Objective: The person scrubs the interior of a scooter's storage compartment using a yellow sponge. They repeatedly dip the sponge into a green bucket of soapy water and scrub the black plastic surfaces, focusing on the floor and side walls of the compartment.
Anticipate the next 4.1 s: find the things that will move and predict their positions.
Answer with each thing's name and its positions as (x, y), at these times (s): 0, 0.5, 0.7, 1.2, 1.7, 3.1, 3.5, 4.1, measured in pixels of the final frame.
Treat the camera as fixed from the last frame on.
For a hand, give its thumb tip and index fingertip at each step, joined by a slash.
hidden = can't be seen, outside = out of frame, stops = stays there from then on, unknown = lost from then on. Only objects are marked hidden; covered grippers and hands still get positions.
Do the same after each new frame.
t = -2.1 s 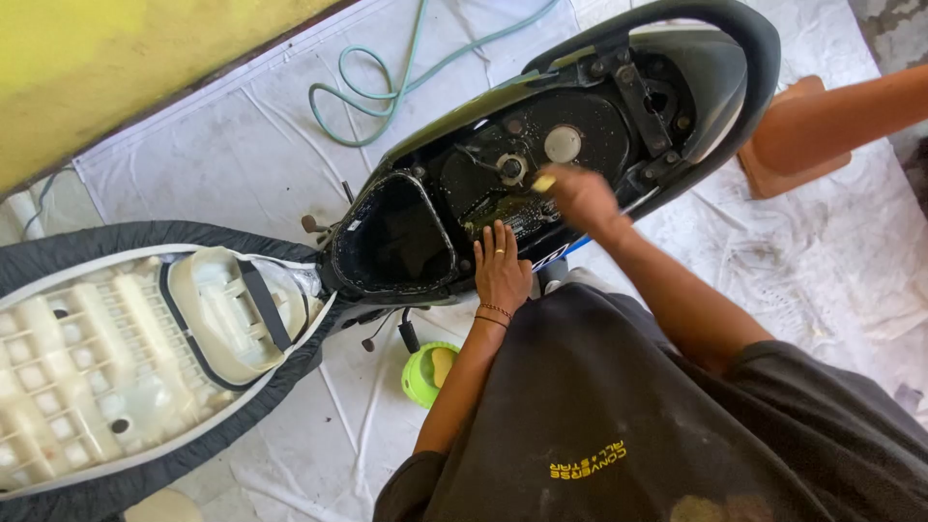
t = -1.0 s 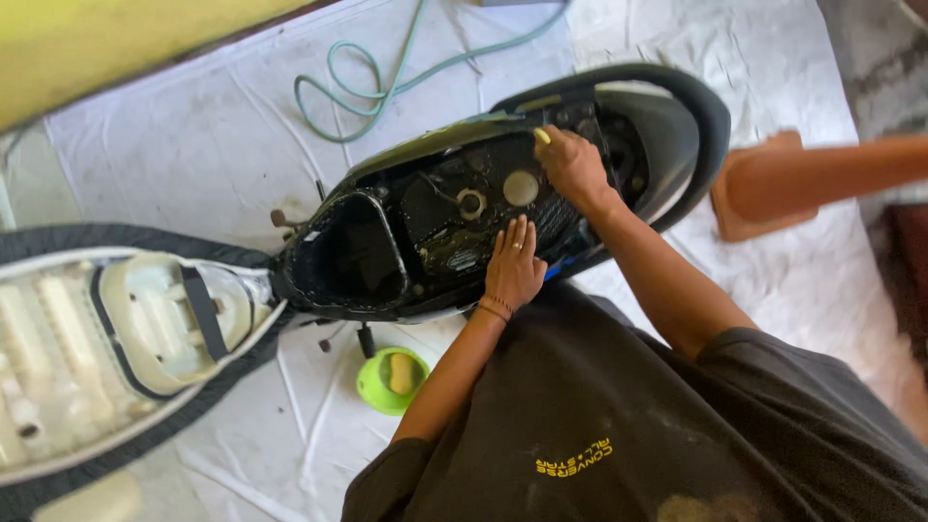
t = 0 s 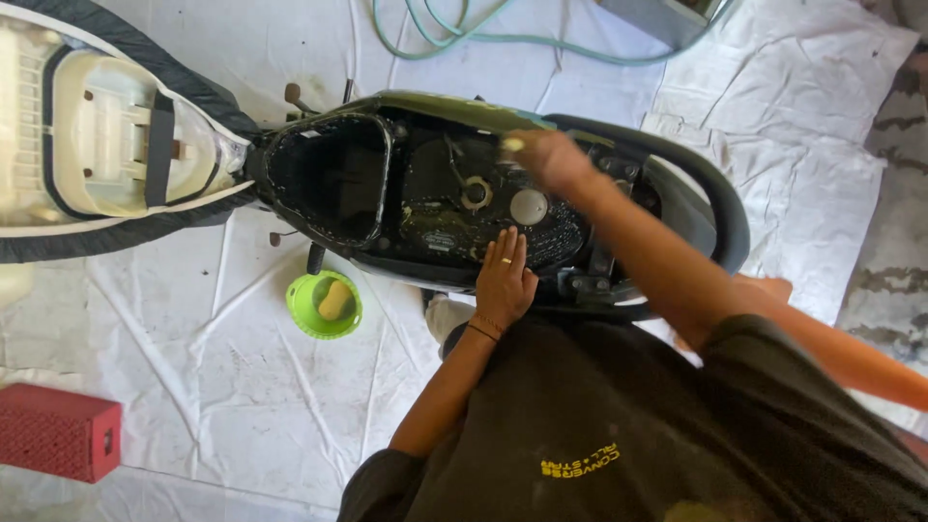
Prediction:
yellow-handled brush: (513, 148) (507, 161) (508, 163) (502, 198) (506, 140) (478, 134) (460, 173) (433, 166)
left hand: (525, 269)/(523, 234) (526, 267)/(520, 230) (523, 266)/(516, 228) (512, 261)/(502, 226) (490, 243)/(475, 210) (464, 246)/(458, 210) (459, 248)/(450, 212) (457, 252)/(447, 216)
right hand: (521, 157)/(513, 158) (508, 166)/(501, 157) (509, 171)/(500, 164) (508, 199)/(497, 200) (508, 149)/(499, 136) (483, 153)/(484, 142) (468, 171)/(461, 160) (436, 173)/(434, 166)

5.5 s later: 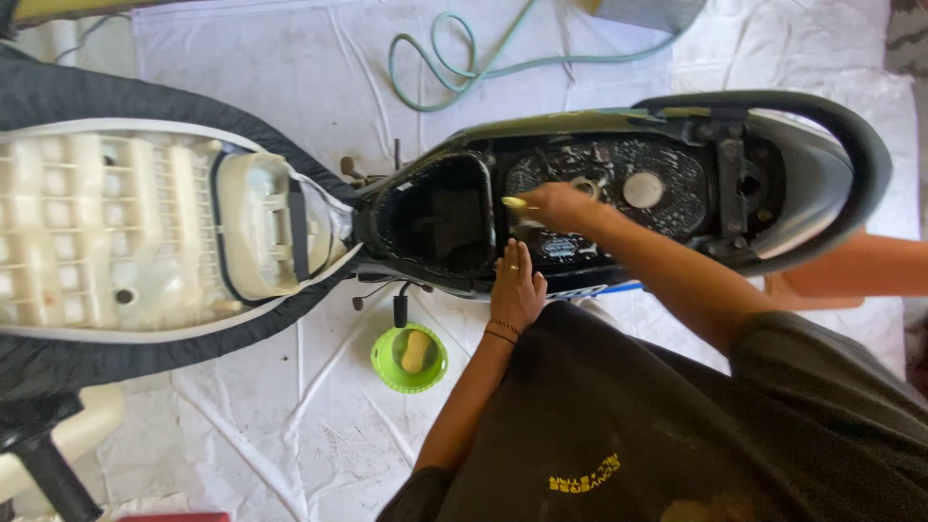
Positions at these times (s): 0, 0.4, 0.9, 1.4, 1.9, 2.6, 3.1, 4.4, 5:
yellow-handled brush: (518, 204) (482, 168) (527, 176) (522, 179) (500, 238) (651, 250) (631, 248) (667, 145) (602, 153)
left hand: (539, 278)/(522, 243) (538, 280)/(523, 246) (539, 284)/(523, 249) (542, 286)/(527, 250) (533, 283)/(517, 257) (570, 282)/(570, 242) (628, 272)/(629, 230) (685, 244)/(675, 212) (659, 247)/(645, 221)
right hand: (525, 218)/(517, 204) (494, 176)/(492, 168) (527, 188)/(522, 179) (525, 185)/(520, 173) (506, 249)/(505, 237) (645, 251)/(632, 236) (648, 244)/(645, 232) (679, 147)/(666, 140) (624, 173)/(625, 171)

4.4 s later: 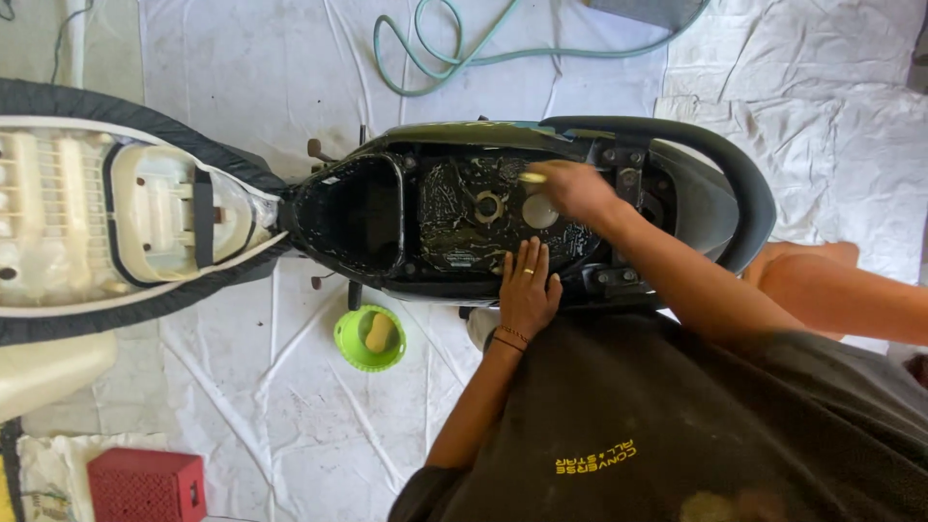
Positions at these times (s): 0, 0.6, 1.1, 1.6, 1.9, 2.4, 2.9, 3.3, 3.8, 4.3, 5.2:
yellow-handled brush: (535, 177) (491, 175) (573, 206) (644, 193) (631, 224) (651, 210) (641, 228) (651, 250) (633, 174) (578, 185) (441, 170)
left hand: (554, 274)/(546, 242) (534, 274)/(524, 246) (541, 287)/(540, 254) (578, 288)/(580, 255) (607, 290)/(608, 256) (610, 289)/(612, 256) (611, 290)/(613, 256) (607, 292)/(611, 258) (606, 294)/(612, 257) (581, 286)/(573, 250) (519, 227)/(484, 206)
right hand: (544, 181)/(536, 172) (511, 196)/(515, 194) (579, 215)/(573, 202) (636, 194)/(626, 178) (632, 246)/(629, 236) (653, 226)/(642, 215) (650, 235)/(653, 221) (638, 268)/(656, 255) (648, 197)/(651, 188) (574, 195)/(575, 188) (446, 170)/(443, 164)

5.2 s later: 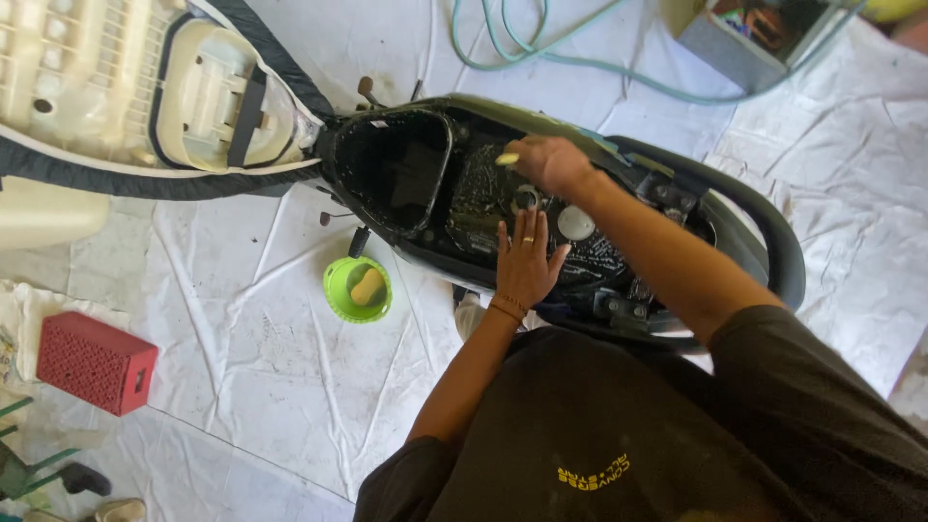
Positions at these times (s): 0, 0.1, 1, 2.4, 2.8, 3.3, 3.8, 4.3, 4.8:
yellow-handled brush: (509, 160) (498, 165) (630, 181) (519, 159) (496, 154) (511, 220) (471, 211) (530, 274) (459, 275)
left hand: (570, 241)/(543, 209) (575, 227)/(549, 194) (568, 252)/(553, 217) (499, 280)/(502, 237) (489, 284)/(492, 241) (482, 285)/(479, 243) (476, 282)/(482, 251) (473, 264)/(491, 235) (464, 228)/(488, 222)
right hand: (515, 162)/(513, 155) (513, 164)/(513, 160) (620, 192)/(619, 182) (515, 182)/(515, 181) (504, 159)/(507, 155) (516, 226)/(510, 215) (477, 227)/(477, 212) (535, 275)/(526, 260) (476, 269)/(470, 262)

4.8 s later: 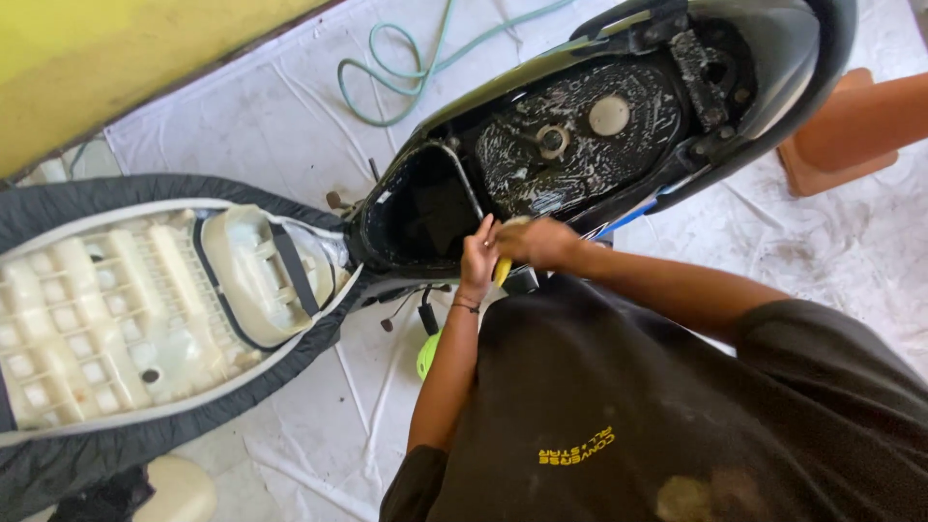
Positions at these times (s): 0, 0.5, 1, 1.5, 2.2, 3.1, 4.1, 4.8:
yellow-handled brush: (503, 265) (535, 251) (437, 206) (518, 211) (576, 198) (628, 88) (557, 145) (626, 60)
left hand: (474, 231)/(487, 212) (470, 239)/(480, 218) (457, 247)/(463, 221) (526, 261)/(514, 224) (548, 246)/(539, 207) (605, 201)/(599, 162) (589, 188)/(592, 155) (583, 185)/(577, 149)
right hand: (512, 248)/(502, 248) (546, 236)/(526, 237) (459, 210)/(455, 201) (527, 205)/(511, 199) (577, 203)/(575, 198) (624, 99)/(628, 84) (574, 140)/(569, 123) (632, 65)/(629, 55)

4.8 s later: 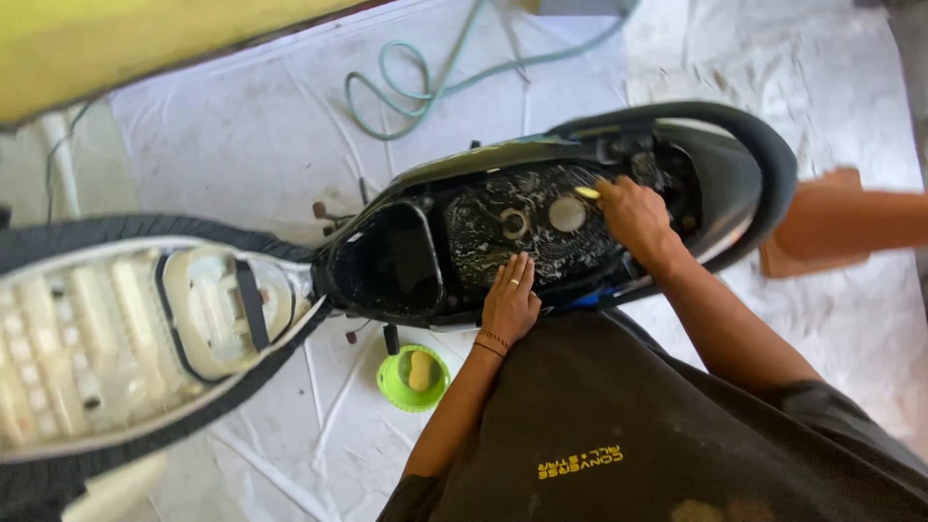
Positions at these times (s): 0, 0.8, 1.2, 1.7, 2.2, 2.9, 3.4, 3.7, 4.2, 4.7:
yellow-handled brush: (589, 193) (505, 168) (581, 228) (495, 232) (505, 199) (472, 190) (501, 257) (509, 298) (541, 299) (586, 255)
left hand: (533, 292)/(534, 256) (553, 273)/(536, 244) (530, 277)/(505, 254) (522, 296)/(499, 262) (516, 307)/(497, 270) (517, 309)/(500, 268) (522, 311)/(503, 275) (512, 312)/(494, 276) (520, 328)/(518, 284) (562, 314)/(566, 272)
right hand: (594, 199)/(592, 189) (521, 179)/(508, 171) (578, 240)/(585, 233) (502, 235)/(498, 226) (508, 209)/(507, 206) (484, 214)/(479, 200) (505, 263)/(506, 260) (515, 294)/(512, 290) (553, 294)/(541, 285) (591, 263)/(596, 257)

